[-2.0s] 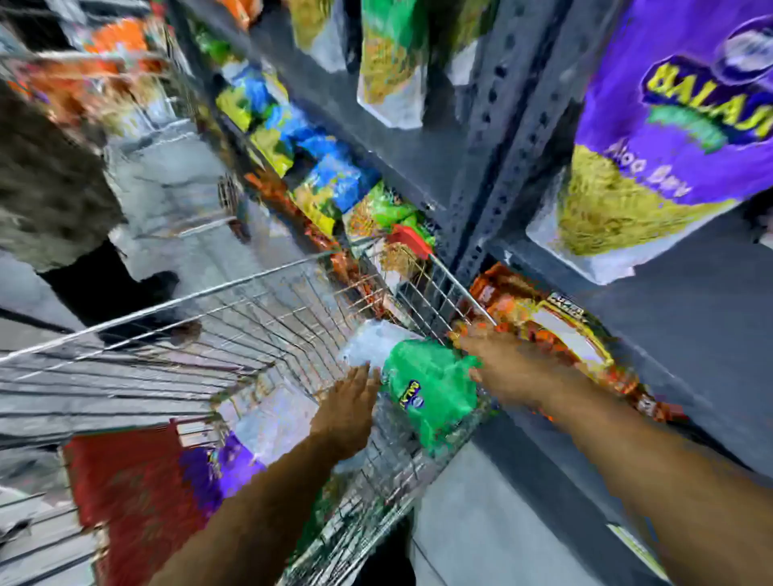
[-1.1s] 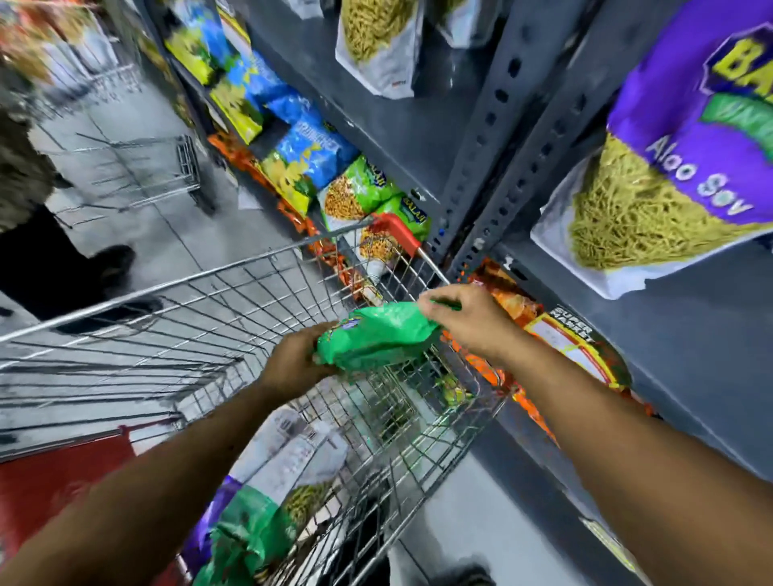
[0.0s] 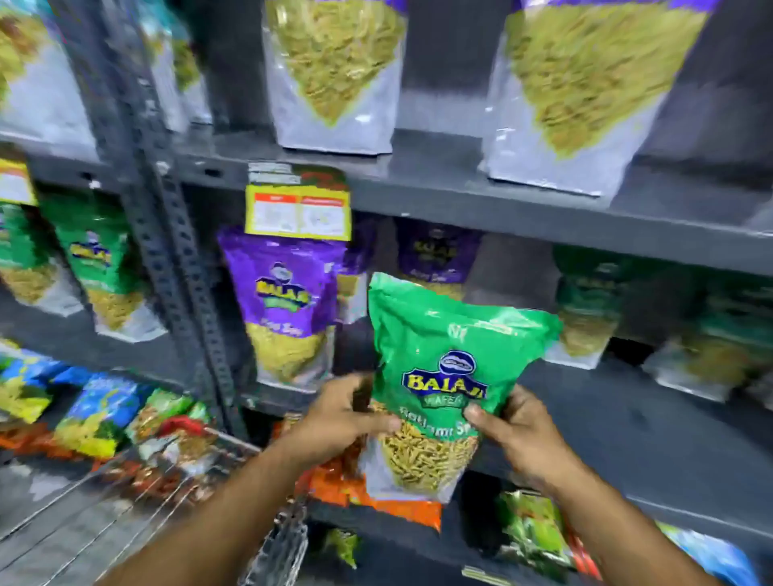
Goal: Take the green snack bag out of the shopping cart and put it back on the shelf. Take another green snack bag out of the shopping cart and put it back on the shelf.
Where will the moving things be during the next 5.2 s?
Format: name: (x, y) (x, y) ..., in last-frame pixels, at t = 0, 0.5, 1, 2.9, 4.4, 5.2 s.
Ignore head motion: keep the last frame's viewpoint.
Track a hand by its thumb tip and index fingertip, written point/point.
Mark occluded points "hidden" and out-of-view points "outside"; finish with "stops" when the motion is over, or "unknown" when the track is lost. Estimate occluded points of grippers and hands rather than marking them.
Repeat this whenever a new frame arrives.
green Balaji Ratlami Sev bag: (441, 389) (649, 399) (712, 401) hidden hidden (755, 410)
green Balaji Ratlami Sev bag: hidden hidden hidden outside (123, 488) (697, 395)
left hand: (398, 430)/(401, 396) (672, 434)/(673, 401) (767, 439)/outside outside outside/(87, 543) (588, 426)/(600, 400)
right hand: (464, 419)/(463, 389) outside/(765, 410) outside outside (178, 514)/(187, 503) (658, 419)/(658, 388)

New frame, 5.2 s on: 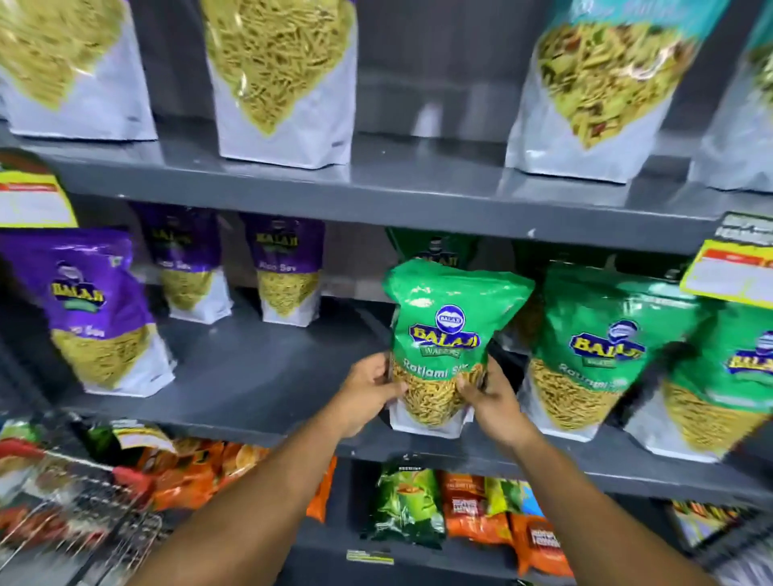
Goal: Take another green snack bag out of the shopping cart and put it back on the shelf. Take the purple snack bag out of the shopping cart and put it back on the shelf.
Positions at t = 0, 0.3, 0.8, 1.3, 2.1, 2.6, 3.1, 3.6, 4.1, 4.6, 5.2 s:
purple Balaji Aloo Sev bag: outside outside outside outside outside outside outside (201, 344) (211, 321) (250, 318) (225, 317)
left hand: (400, 393)/(408, 367) (405, 394)/(410, 363) outside outside outside outside outside (215, 413)/(213, 375) (216, 383)/(226, 344) (229, 374)/(238, 342) (235, 395)/(229, 343)
right hand: (454, 378)/(464, 350) (459, 377)/(469, 351) (156, 503)/(154, 485) outside outside outside outside (213, 432)/(232, 360) (256, 367)/(291, 310) (247, 371)/(286, 333) (260, 247)/(264, 249)

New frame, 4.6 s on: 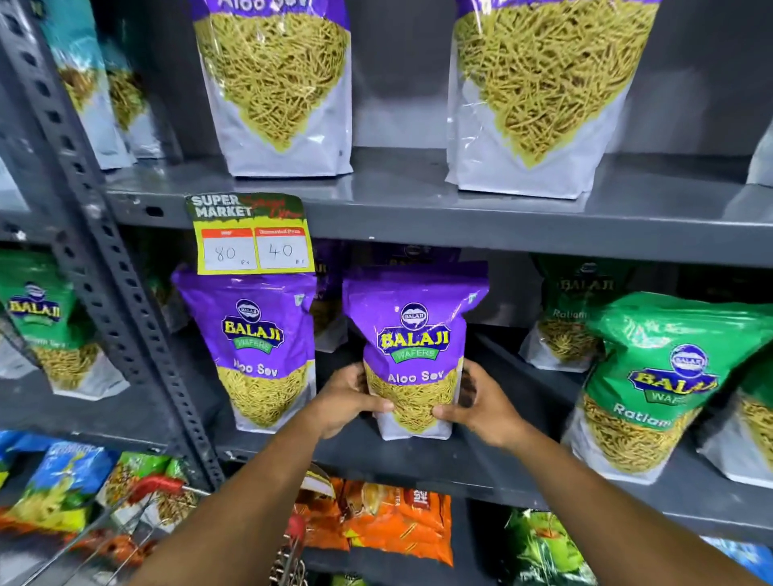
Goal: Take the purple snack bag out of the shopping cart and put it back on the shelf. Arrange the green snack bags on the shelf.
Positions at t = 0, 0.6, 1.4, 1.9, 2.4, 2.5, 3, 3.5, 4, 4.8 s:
green Balaji Ratlami Sev bag: (749, 420) (749, 420) (749, 420) (749, 420) (749, 420) (749, 420) (749, 420) (749, 420) (749, 420) outside
green Balaji Ratlami Sev bag: (658, 387) (658, 387) (658, 387) (658, 387) (658, 387) (666, 390) (676, 389) (630, 385) stops
purple Balaji Aloo Sev bag: (413, 353) (404, 354) (411, 361) (405, 361) (380, 366) stops
left hand: (391, 413)/(393, 377) (408, 438)/(381, 378) (401, 438)/(383, 386) (406, 445)/(369, 374) (639, 511)/(542, 397) (638, 498)/(567, 394) (633, 480)/(592, 422) (608, 472)/(575, 418) outside/(756, 477) outside/(734, 437)
right hand: (429, 414)/(442, 367) (450, 280)/(452, 282) (420, 439)/(432, 388) (415, 442)/(443, 371) (741, 388)/(757, 362) (739, 328)/(737, 292) (663, 292)/(650, 277) (638, 459)/(649, 412) outside outside

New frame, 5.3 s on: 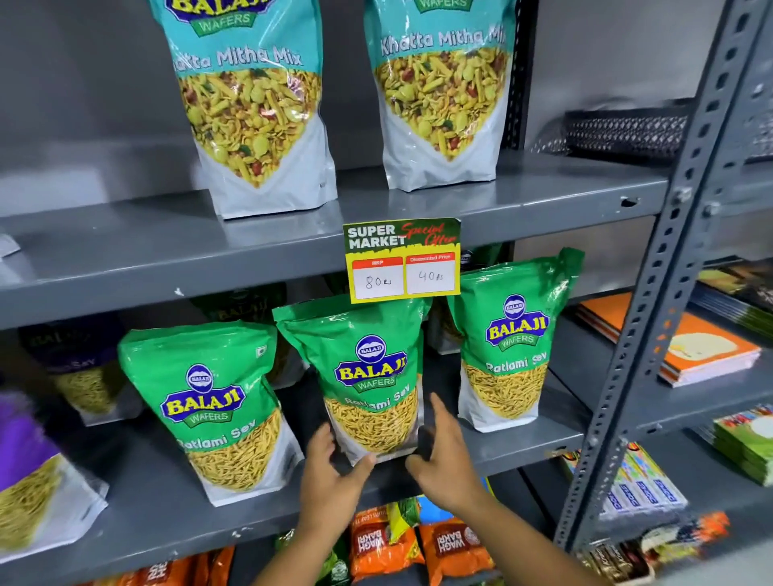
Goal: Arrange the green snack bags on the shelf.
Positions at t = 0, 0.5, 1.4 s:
left hand: (379, 461)/(340, 430) (282, 475)/(210, 451) (286, 466)/(200, 456)
right hand: (407, 459)/(425, 394) (488, 398)/(535, 374) (485, 396)/(537, 352)

